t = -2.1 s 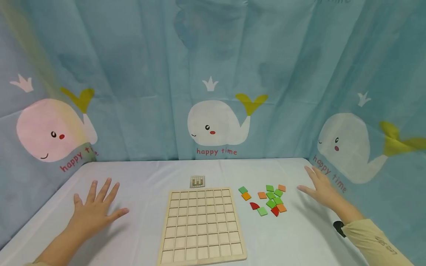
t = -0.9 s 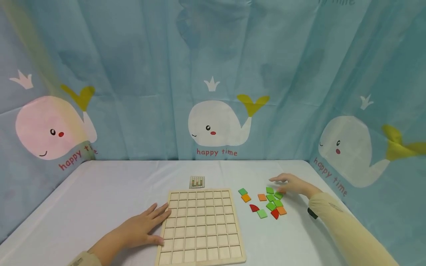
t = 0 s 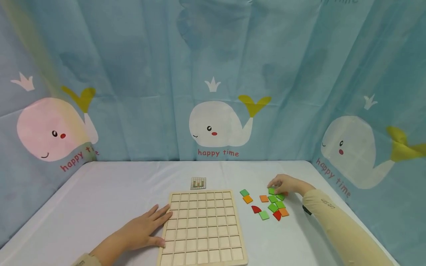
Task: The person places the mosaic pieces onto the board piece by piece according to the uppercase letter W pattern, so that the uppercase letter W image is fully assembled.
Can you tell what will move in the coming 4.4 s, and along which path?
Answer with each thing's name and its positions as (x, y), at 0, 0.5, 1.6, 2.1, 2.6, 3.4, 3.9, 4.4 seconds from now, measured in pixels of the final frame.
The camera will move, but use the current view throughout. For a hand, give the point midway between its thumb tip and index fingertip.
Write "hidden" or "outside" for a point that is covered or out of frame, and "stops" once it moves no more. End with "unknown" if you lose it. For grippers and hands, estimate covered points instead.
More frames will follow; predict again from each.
green square tile: (272, 191) (273, 190) (257, 189) (246, 192) (237, 198) (228, 207) (221, 209) (220, 210)
right hand: (268, 193) (272, 190) (255, 190) (244, 191) (234, 200) (224, 207) (218, 210) (217, 211)

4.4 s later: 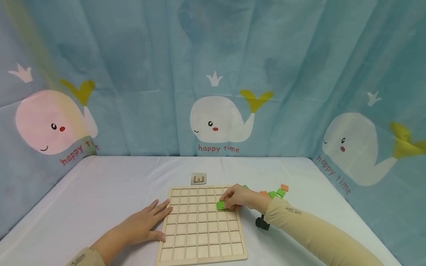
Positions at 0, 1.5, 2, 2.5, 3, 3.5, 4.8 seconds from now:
right hand: (217, 207) (252, 187) (272, 184) (279, 185) (282, 189) (282, 190) (286, 187)

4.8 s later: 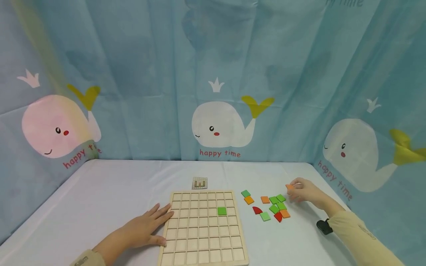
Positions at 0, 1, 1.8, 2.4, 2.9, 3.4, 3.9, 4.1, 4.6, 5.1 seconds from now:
orange square tile: (290, 188) (271, 187) (258, 192) (245, 201) (236, 209) (225, 218) stops
right hand: (287, 192) (268, 187) (253, 192) (242, 203) (233, 210) (223, 218) (220, 220) (221, 220) (226, 218) (220, 224)

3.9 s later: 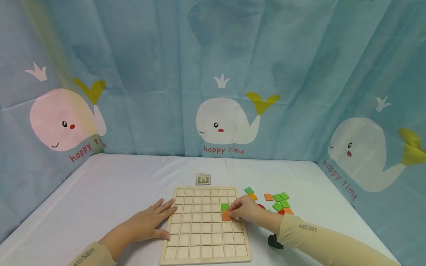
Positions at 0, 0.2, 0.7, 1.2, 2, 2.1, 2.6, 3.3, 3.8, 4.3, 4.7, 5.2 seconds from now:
green square tile: (284, 196) (284, 196) (284, 196) (284, 196) (284, 196) (284, 196) (284, 196) (284, 196) (285, 196) (285, 194) (284, 187) (278, 185)
right hand: (223, 217) (224, 216) (229, 215) (223, 220) (242, 200) (250, 195) (274, 187) (282, 196) (282, 198) (283, 197) (282, 191) (274, 187)

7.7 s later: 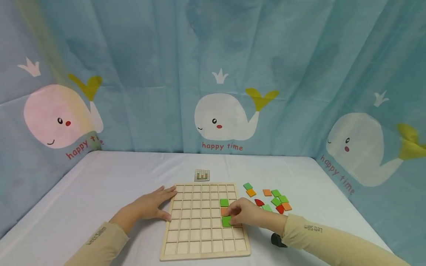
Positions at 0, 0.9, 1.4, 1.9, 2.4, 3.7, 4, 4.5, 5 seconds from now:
red quarter-circle tile: (259, 202) (259, 202) (258, 203) (261, 201) (260, 201) (239, 213) (235, 223) (229, 231) (227, 232)
right hand: (222, 223) (251, 201) (254, 204) (256, 205) (253, 202) (234, 215) (230, 225) (226, 233) (225, 235)

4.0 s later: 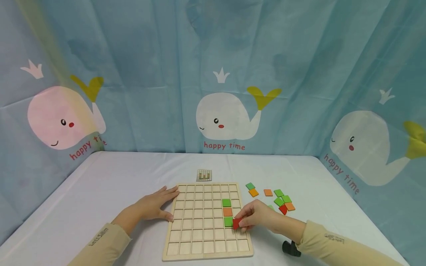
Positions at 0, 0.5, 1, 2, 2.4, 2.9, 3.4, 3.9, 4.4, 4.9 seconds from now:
red quarter-circle tile: (237, 223) (232, 232) stops
right hand: (232, 225) (228, 234) (227, 235) (241, 208) (247, 190) (248, 183) (248, 187) stops

